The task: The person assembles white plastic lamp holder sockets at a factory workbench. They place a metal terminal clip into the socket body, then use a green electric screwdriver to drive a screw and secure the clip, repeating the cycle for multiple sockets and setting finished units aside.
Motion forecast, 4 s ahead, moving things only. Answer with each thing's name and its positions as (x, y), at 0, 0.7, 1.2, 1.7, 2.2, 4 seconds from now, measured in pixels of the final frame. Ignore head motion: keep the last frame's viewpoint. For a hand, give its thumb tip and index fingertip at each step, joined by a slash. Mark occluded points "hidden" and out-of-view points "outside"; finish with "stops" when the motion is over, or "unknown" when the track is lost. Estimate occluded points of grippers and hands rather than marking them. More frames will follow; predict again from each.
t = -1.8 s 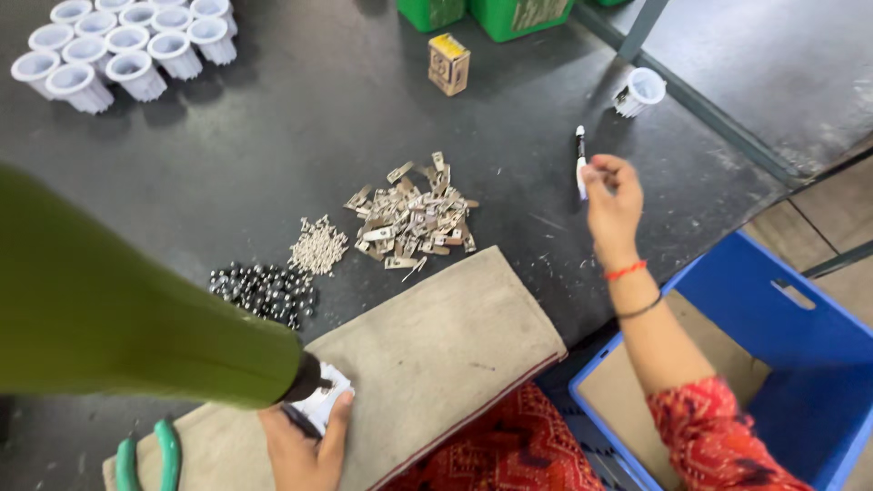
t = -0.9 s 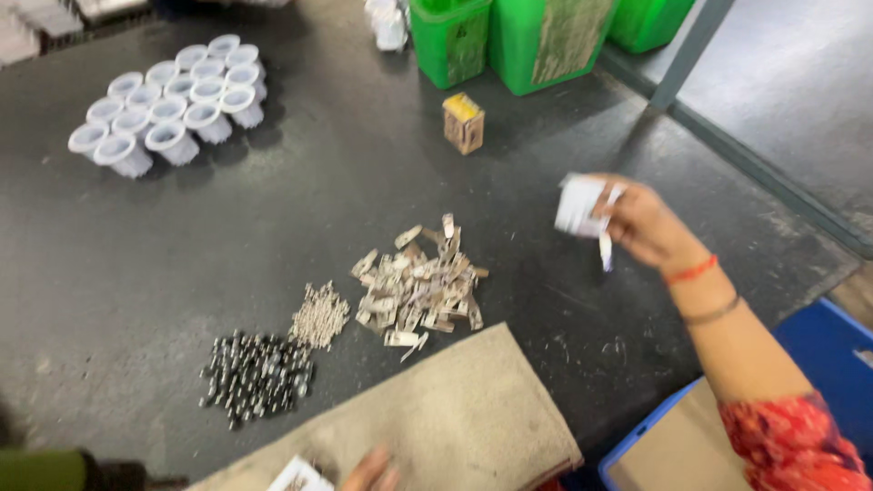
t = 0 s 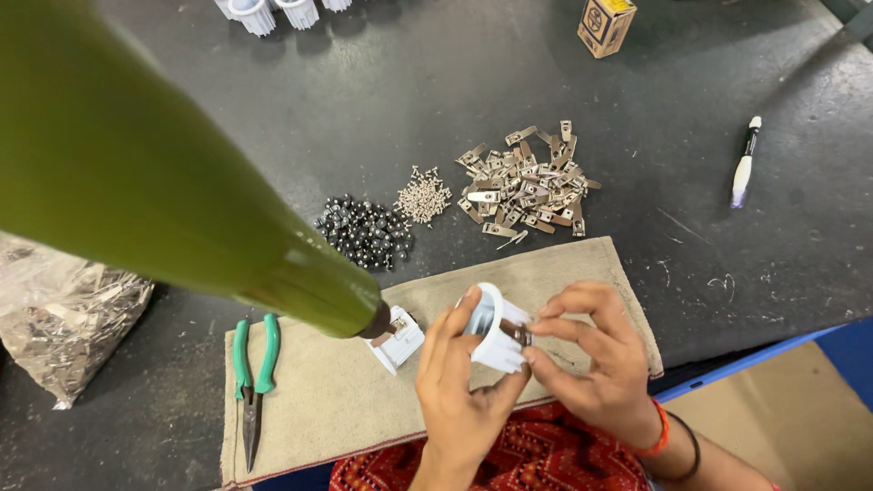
white plastic lamp socket: (496, 329) (531, 343) (501, 388) (495, 383) (500, 376) hidden
left hand: (528, 358)/(484, 341) (548, 444)/(479, 313) (534, 423)/(495, 341) (528, 416)/(494, 338) (532, 413)/(498, 336) (407, 376)/(333, 319)
right hand: (528, 353)/(535, 325) (519, 390)/(537, 310) (536, 388)/(524, 363) (533, 385)/(525, 363) (535, 380)/(531, 359) (658, 152)/(665, 139)

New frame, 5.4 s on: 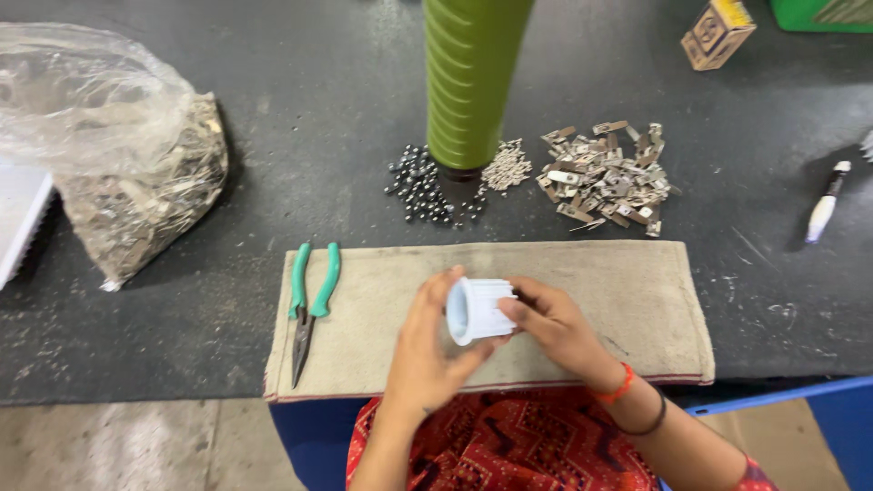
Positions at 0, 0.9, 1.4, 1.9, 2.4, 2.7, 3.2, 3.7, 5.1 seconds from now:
metal terminal clip: hidden (582, 260) (554, 270) (550, 284) (552, 281) (544, 279) (502, 304) (496, 305) (497, 312)
left hand: (500, 348)/(454, 267) (487, 327)/(463, 265) (501, 331)/(480, 282) (501, 333)/(476, 269) (496, 336)/(482, 270) (494, 339)/(484, 269) (502, 346)/(487, 271) (514, 329)/(492, 273) (513, 328)/(495, 273)
right hand: (502, 308)/(489, 289) (580, 253)/(577, 246) (566, 286)/(572, 274) (564, 298)/(565, 281) (565, 294)/(568, 277) (551, 301)/(554, 279) (513, 322)/(511, 300) (503, 324)/(511, 307) (511, 318)/(511, 308)

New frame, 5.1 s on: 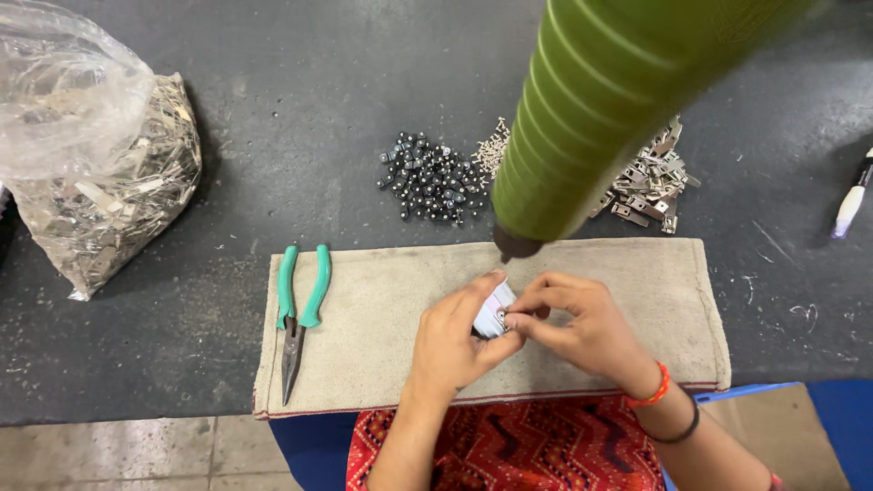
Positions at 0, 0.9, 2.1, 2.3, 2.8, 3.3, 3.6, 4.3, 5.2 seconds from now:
right hand: (517, 321)/(517, 309) (546, 266)/(541, 263) (519, 192)/(510, 166) (519, 187)/(510, 163) (510, 189)/(513, 189) (526, 199)/(509, 173) (513, 202)/(513, 191) (539, 293)/(531, 277) (519, 324)/(517, 313)

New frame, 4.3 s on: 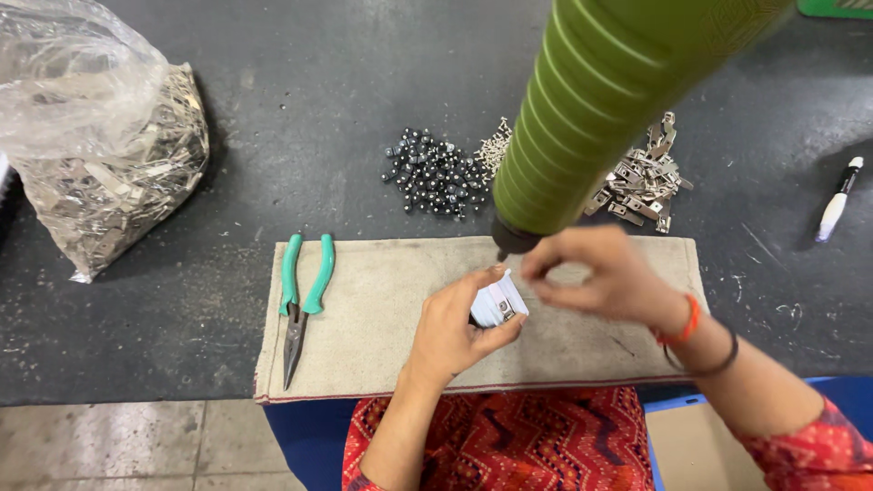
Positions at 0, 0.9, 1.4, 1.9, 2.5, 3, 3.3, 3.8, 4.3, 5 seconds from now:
green electric screwdriver: (600, 109) (600, 109) (600, 109) (600, 109) (600, 109) (600, 109) (606, 82) (731, 249) (724, 257) (713, 264)
right hand: (538, 287)/(531, 271) (518, 317)/(516, 305) (529, 325)/(519, 306) (520, 317)/(515, 305) (513, 301)/(513, 284) (611, 162)/(599, 94) (528, 97)/(555, 61) (642, 254)/(679, 217) (623, 258)/(664, 223) (611, 259)/(651, 228)

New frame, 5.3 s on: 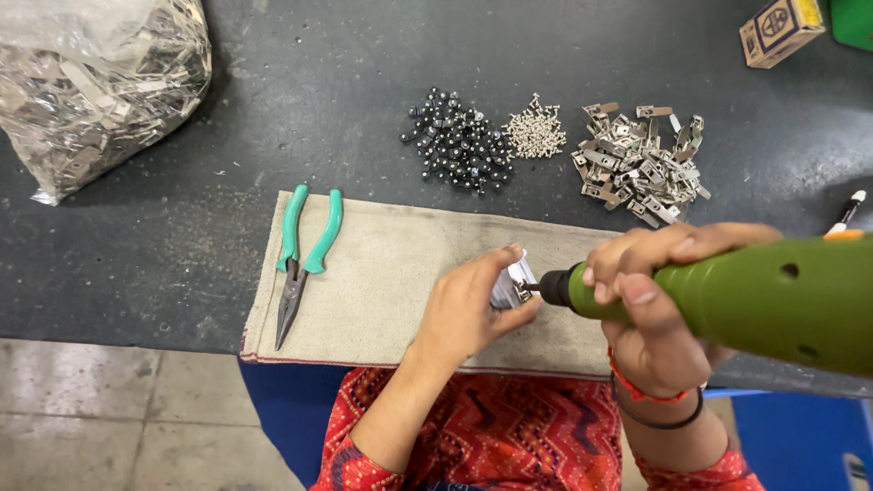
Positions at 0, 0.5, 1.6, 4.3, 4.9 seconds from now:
green electric screwdriver: (737, 296) (683, 280) (806, 23) stops
white plastic lamp socket: (513, 284) (539, 303) (500, 279) outside outside
left hand: (536, 303)/(514, 250) (543, 311)/(522, 258) (520, 322)/(509, 255) (404, 301)/(373, 287) (313, 321)/(283, 320)
right hand: (643, 274)/(699, 243) (637, 300)/(689, 268) (568, 293)/(583, 266) outside (779, 309)/(776, 317)

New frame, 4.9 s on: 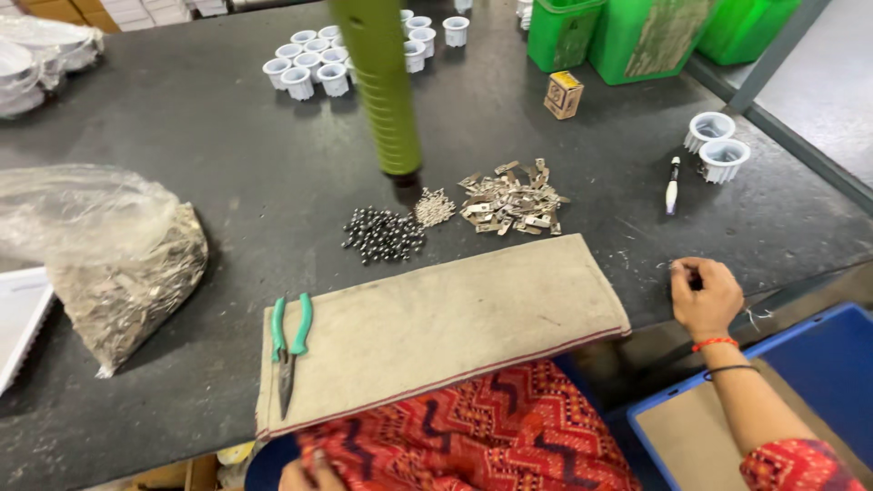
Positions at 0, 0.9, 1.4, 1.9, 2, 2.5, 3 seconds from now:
right hand: (675, 256)/(679, 263) (660, 224)/(651, 233) outside unknown

